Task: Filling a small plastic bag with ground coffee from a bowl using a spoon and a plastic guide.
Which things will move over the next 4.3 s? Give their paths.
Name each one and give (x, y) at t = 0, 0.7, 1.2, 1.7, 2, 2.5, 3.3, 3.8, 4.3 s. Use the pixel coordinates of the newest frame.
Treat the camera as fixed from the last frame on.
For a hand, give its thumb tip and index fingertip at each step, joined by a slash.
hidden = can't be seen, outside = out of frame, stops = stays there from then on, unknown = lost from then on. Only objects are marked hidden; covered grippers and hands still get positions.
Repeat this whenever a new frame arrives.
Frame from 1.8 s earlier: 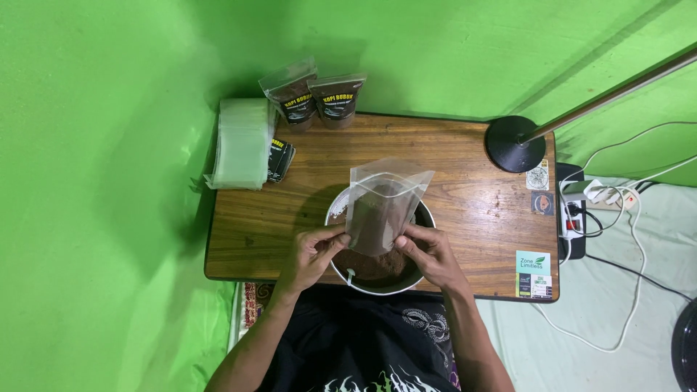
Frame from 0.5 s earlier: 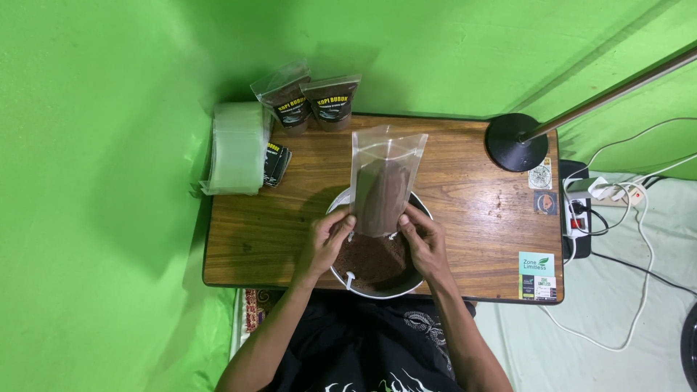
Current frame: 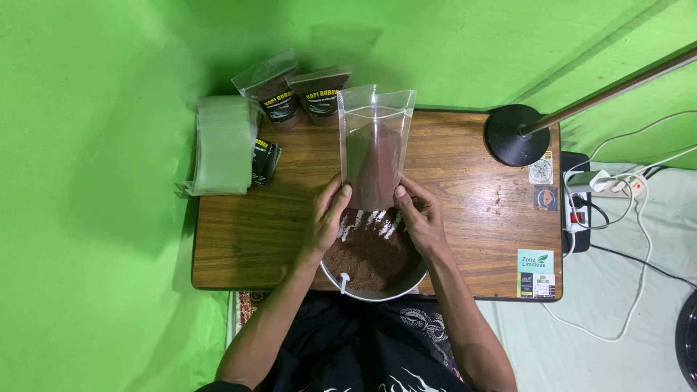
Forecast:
clear zip pouch of ground coffee: (374, 156) (381, 163) (383, 178) (385, 180) (382, 177) (382, 179) (378, 180) (367, 189) (379, 197)
left hand: (342, 198)/(351, 180) (355, 203)/(355, 188) (370, 214)/(363, 191) (370, 211)/(364, 194) (368, 210)/(362, 195) (367, 215)/(360, 203) (369, 224)/(359, 174) (375, 226)/(381, 196) (366, 228)/(360, 202)
right hand: (402, 193)/(397, 173) (393, 202)/(392, 180) (388, 213)/(393, 187) (387, 213)/(390, 192) (389, 216)/(392, 194) (389, 223)/(394, 202) (383, 224)/(389, 201) (374, 236)/(380, 200) (378, 226)/(385, 201)

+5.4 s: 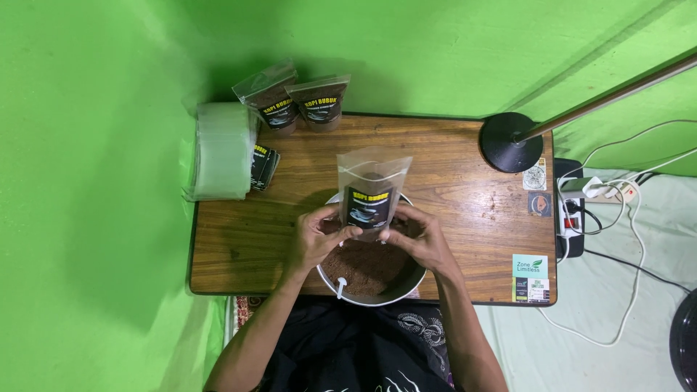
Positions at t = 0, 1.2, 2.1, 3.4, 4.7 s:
clear zip pouch of ground coffee: (370, 197) (367, 184) (382, 222) (499, 278) (486, 263)
left hand: (359, 232)/(352, 207) (367, 229)/(354, 200) (364, 245)/(361, 218) (488, 274)/(496, 256) (467, 255)/(481, 246)
right hand: (379, 237)/(380, 205) (381, 232)/(384, 211) (382, 247)/(394, 211) (501, 280)/(503, 256) (492, 271)/(493, 247)

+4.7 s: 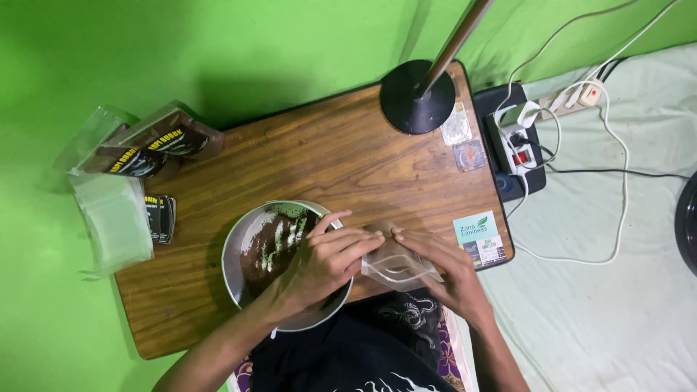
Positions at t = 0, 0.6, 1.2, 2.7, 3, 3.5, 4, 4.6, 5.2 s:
clear zip pouch of ground coffee: (394, 259) (394, 259) (394, 269) (264, 222) (262, 222) (278, 223) (266, 227) (274, 244) (283, 260)
left hand: (375, 255)/(384, 244) (379, 262)/(383, 244) (375, 264)/(382, 242) (266, 260)/(249, 228) (271, 255)/(250, 229) (274, 256)/(257, 233) (269, 256)/(248, 233) (267, 258)/(246, 235) (269, 259)/(255, 244)
right hand: (405, 265)/(395, 241) (404, 264)/(394, 244) (395, 272)/(390, 244) (277, 247)/(272, 210) (279, 254)/(275, 200) (270, 265)/(298, 190) (264, 278)/(280, 203) (270, 282)/(279, 203) (291, 265)/(280, 241)

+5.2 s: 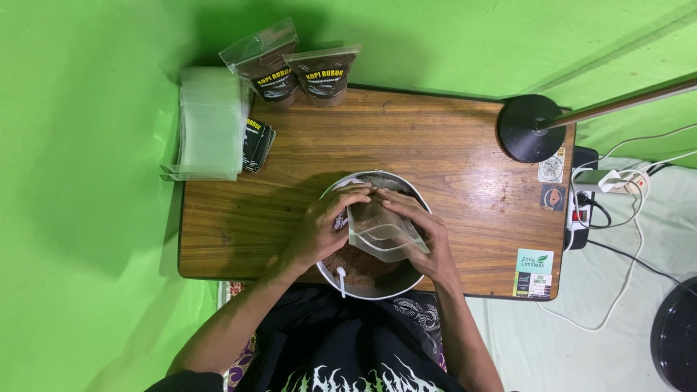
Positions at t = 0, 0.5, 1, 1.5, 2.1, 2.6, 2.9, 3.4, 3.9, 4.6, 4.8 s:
clear zip pouch of ground coffee: (383, 226) (379, 224) (377, 221) (377, 215) (377, 198) stops
right hand: (387, 233)/(386, 208) (384, 229)/(383, 201) (388, 231)/(400, 181) (384, 227)/(383, 196) (384, 216)/(383, 189) (385, 216)/(383, 192) (387, 217)/(397, 177) (381, 219)/(380, 198) stops

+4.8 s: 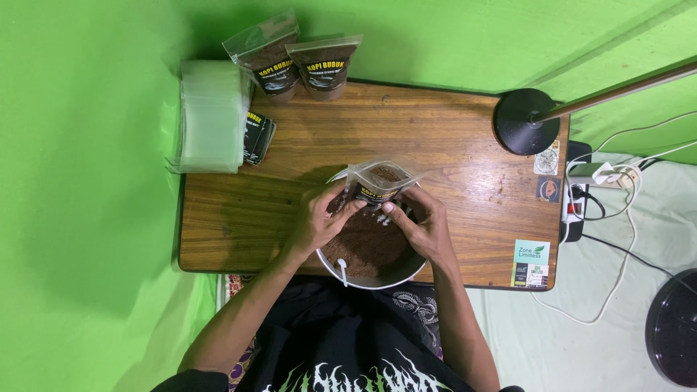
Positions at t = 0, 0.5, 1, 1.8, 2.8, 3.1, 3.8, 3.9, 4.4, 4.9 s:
clear zip pouch of ground coffee: (379, 185) (379, 183) (379, 183) (378, 183) (385, 207) (384, 213) (381, 214) (379, 215) (377, 209) (377, 215)
left hand: (361, 201)/(360, 185) (358, 202)/(358, 185) (363, 200)/(361, 184) (357, 205)/(356, 189) (372, 216)/(364, 174) (370, 210)/(372, 184) (372, 214)/(374, 185) (373, 215)/(375, 189) stops
right hand: (382, 206)/(384, 187) (383, 206)/(386, 189) (385, 202)/(388, 177) (386, 204)/(389, 179) (386, 216)/(390, 189) (384, 214)/(389, 189) (386, 216)/(389, 192) (384, 217)/(388, 189) (387, 213)/(406, 162) (380, 218)/(383, 187)

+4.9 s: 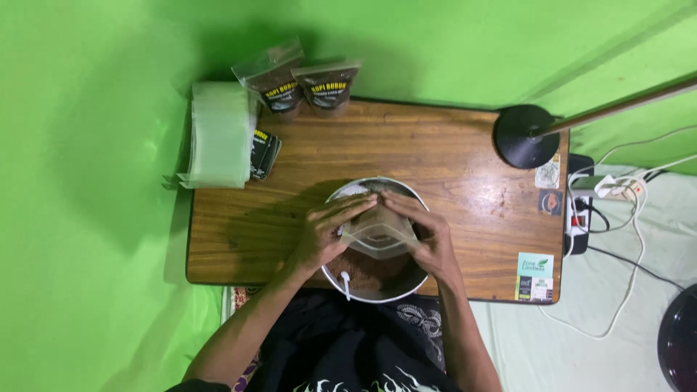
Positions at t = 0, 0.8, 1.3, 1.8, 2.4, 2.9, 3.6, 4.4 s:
clear zip pouch of ground coffee: (379, 230) (376, 276) (378, 271) (379, 253) (386, 243) (362, 259) (288, 286) (302, 278)
small white plastic spoon: (346, 284) (346, 284) (346, 284) (346, 284) (346, 284) (347, 284) (347, 285) (367, 250)
left hand: (371, 225)/(373, 207) (360, 264)/(372, 250) (366, 260)/(374, 248) (367, 266)/(359, 225) (362, 287)/(331, 217) (379, 270)/(355, 217) (301, 300)/(279, 245) (323, 289)/(296, 238)
right hand: (382, 232)/(385, 202) (401, 259)/(443, 198) (399, 279)/(417, 212) (395, 269)/(389, 250) (394, 256)/(396, 235) (385, 273)/(368, 258) (343, 305)/(344, 300) (378, 252)/(375, 249)

